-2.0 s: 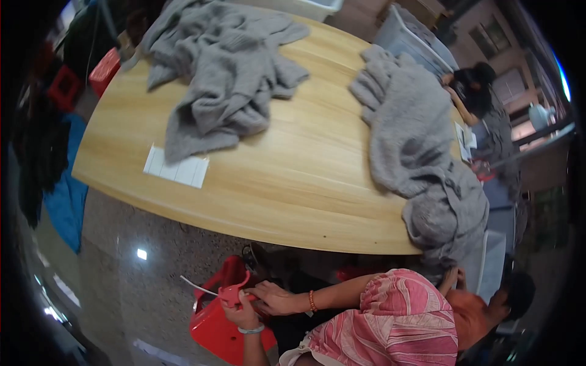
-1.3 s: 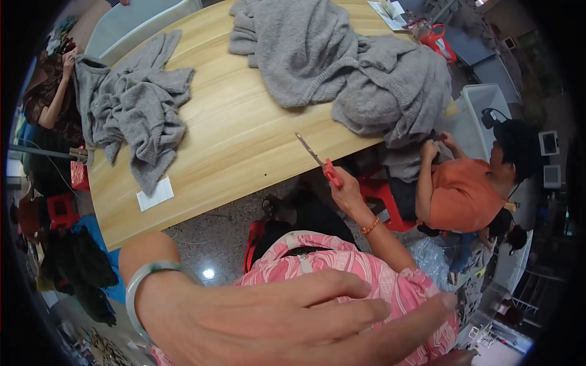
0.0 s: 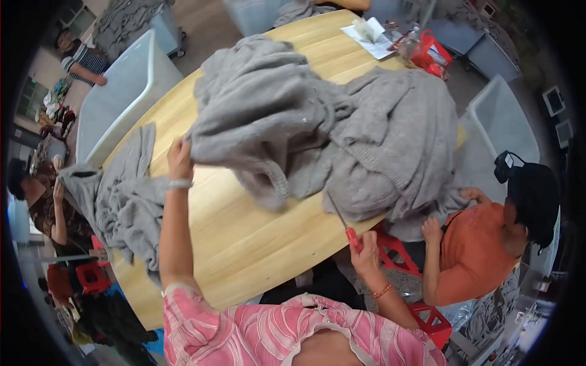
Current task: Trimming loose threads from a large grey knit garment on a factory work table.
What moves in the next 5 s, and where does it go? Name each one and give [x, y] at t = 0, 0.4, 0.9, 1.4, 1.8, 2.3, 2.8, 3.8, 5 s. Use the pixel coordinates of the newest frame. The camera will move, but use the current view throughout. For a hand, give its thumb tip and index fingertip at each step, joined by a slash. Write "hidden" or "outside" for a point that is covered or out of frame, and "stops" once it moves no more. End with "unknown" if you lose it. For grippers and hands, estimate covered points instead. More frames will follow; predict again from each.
red-handled thread trimming tool: [353, 238] [302, 246] [301, 246] [297, 238] [300, 235] [294, 234] [286, 244] [267, 228] [259, 209]
grey knit cardigan: [261, 124] [230, 165] [216, 187] [229, 177] [221, 169] [224, 184] [224, 193] [228, 193] [230, 190]
left hand: [188, 144]/[190, 145] [222, 232]/[202, 207] [130, 171]/[127, 162] [226, 183]/[221, 172] [178, 150]/[166, 141] [232, 228]/[233, 224] [235, 222]/[228, 212] [217, 186]/[201, 175] [236, 221]/[227, 198]
right hand: [351, 243]/[357, 238] [310, 251]/[312, 241] [309, 251]/[306, 245] [307, 242]/[298, 232] [307, 240]/[303, 231] [303, 238]/[299, 229] [299, 247]/[291, 240] [272, 233]/[271, 225] [263, 215]/[263, 208]

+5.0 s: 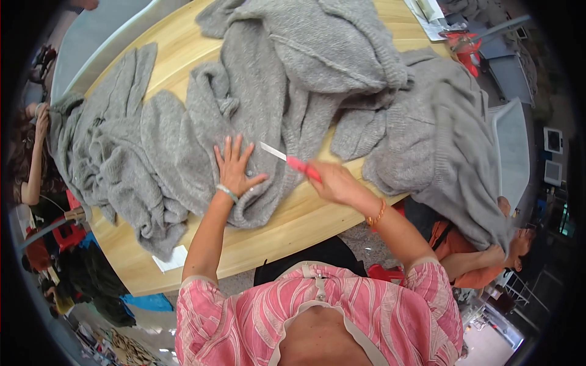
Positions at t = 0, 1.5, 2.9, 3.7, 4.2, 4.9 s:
red-handled thread trimming tool: [300, 167] [361, 149] [348, 187] [382, 71] [404, 61] [392, 96]
grey knit cardigan: [247, 133] [245, 118] [246, 131] [225, 112] [211, 109] [143, 103]
grey knit cardigan: [330, 46] [330, 46] [330, 46] [330, 46] [324, 25] [304, 34]
left hand: [254, 172]/[248, 144] [310, 96]/[311, 102] [290, 142]/[290, 137] [225, 155]/[195, 126] [159, 124]/[161, 117] [174, 131]/[148, 127]
right hand: [305, 175]/[304, 166] [365, 162]/[365, 151] [355, 198]/[357, 189] [379, 85]/[386, 63] [383, 65]/[382, 66] [384, 102]/[383, 102]

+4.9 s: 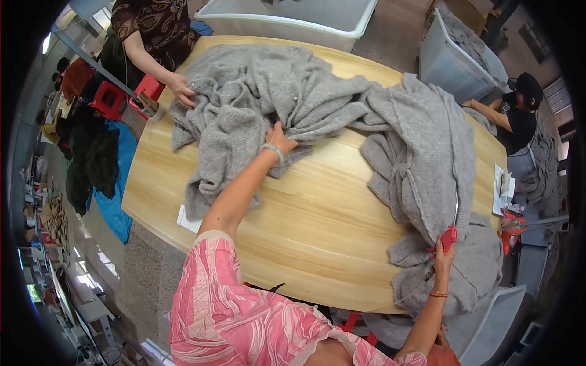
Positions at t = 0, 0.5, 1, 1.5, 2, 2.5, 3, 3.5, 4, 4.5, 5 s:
red-handled thread trimming tool: [448, 238] [373, 238] [405, 270] [421, 243] [425, 226] [435, 211] [433, 196] [441, 185] [442, 176] [440, 184] [441, 209]
grey knit cardigan: [298, 101] [327, 95] stops
grey knit cardigan: [430, 160] [441, 178] [406, 177] [416, 172] [418, 166] [424, 161] [427, 160] [427, 160] [428, 161] [425, 164] [398, 162]
left hand: [296, 141]/[278, 118] [353, 175]/[358, 182] [346, 194]/[342, 173] [404, 157]/[400, 153] [410, 152]/[407, 149] [418, 142]/[415, 143] [417, 138]/[415, 138] [427, 121]/[427, 120] [423, 123]/[424, 121] [424, 120]/[421, 117] [314, 181]/[297, 169]
right hand: [441, 239]/[439, 238] [369, 248]/[370, 228] [396, 275]/[395, 267] [417, 256]/[422, 251] [422, 236]/[427, 232] [431, 221]/[434, 218] [432, 207]/[436, 203] [439, 194]/[440, 192] [440, 187]/[443, 185] [438, 194]/[441, 192] [434, 212]/[433, 222]

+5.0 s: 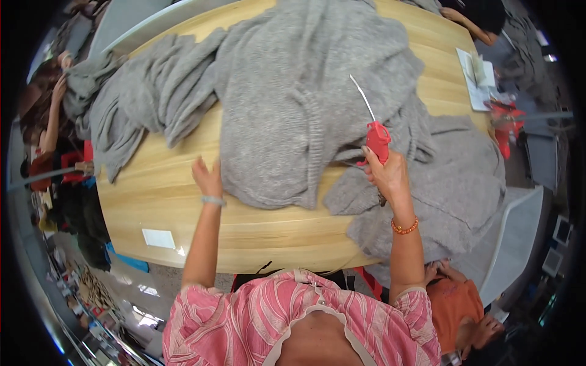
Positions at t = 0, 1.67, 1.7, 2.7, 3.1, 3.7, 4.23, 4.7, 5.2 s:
red-handled thread trimming tool: [376, 140] [258, 198] [259, 197] [289, 173] [280, 180] [284, 181] [281, 174] [299, 216] [308, 191]
grey knit cardigan: [288, 105] [207, 157] [204, 153] [230, 128] [216, 128] [227, 120] [207, 141] [226, 164] [240, 155]
left hand: [226, 159]/[207, 155] [215, 207]/[192, 187] [214, 205]/[194, 187] [224, 135]/[210, 129] [223, 137]/[212, 129] [223, 134]/[218, 135] [272, 186]/[271, 173] [215, 142]/[212, 129] [216, 112]/[214, 95]
right hand: [365, 148]/[372, 160] [262, 222]/[272, 214] [260, 219]/[271, 212] [271, 194]/[285, 182] [267, 199]/[275, 183] [269, 200]/[277, 184] [262, 194]/[273, 181] [288, 236]/[294, 238] [295, 207]/[299, 211]

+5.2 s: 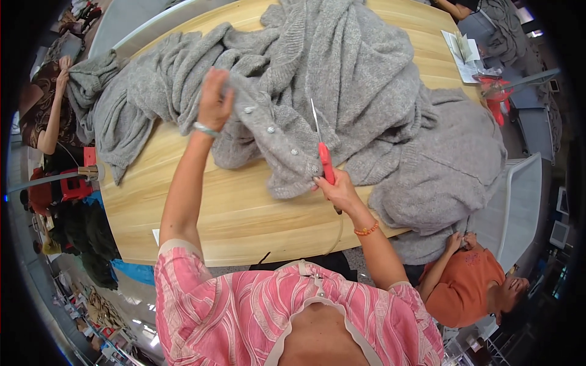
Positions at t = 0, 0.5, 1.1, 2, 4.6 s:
red-handled thread trimming tool: [325, 160] [349, 170] [315, 166] [339, 201] [358, 183]
grey knit cardigan: [261, 124] [262, 124] [253, 125] [259, 124] [167, 86]
left hand: [229, 93]/[227, 75] [290, 140]/[279, 114] [293, 152]/[288, 122] [302, 174]/[307, 160] [219, 125]/[220, 122]
right hand: [315, 177]/[319, 182] [350, 180]/[359, 174] [321, 180]/[328, 170] [343, 214]/[350, 207] [357, 193]/[363, 186]

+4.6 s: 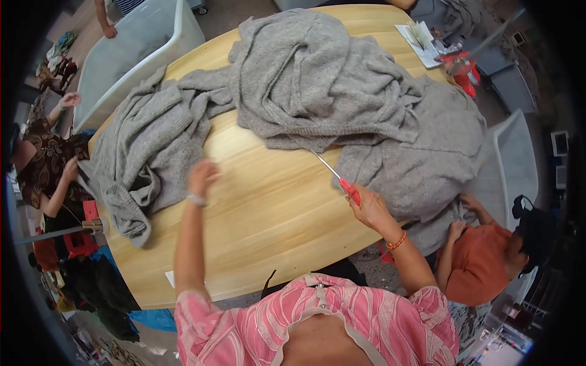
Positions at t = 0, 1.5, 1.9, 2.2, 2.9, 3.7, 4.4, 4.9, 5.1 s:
red-handled thread trimming tool: [349, 189] [380, 140] [367, 182] [366, 190] [403, 186] [407, 183] [399, 168] [394, 180] [411, 183]
grey knit cardigan: [302, 82] [319, 83] [317, 93] [317, 95] [311, 92] [327, 94] [318, 86] [308, 87] [322, 88]
left hand: [211, 164]/[211, 162] [344, 115]/[343, 94] [338, 153]/[338, 127] [324, 161]/[329, 139] [263, 169]/[269, 152] [374, 145]/[375, 125] [380, 105]/[382, 107] [370, 103]/[372, 104] [382, 140]/[383, 128]
right hand: [350, 198]/[353, 191] [382, 153]/[387, 147] [372, 193]/[376, 187] [371, 203]/[375, 200] [402, 193]/[403, 187] [406, 192]/[409, 186] [402, 179]/[406, 176] [397, 190]/[399, 185] [409, 191]/[412, 186]

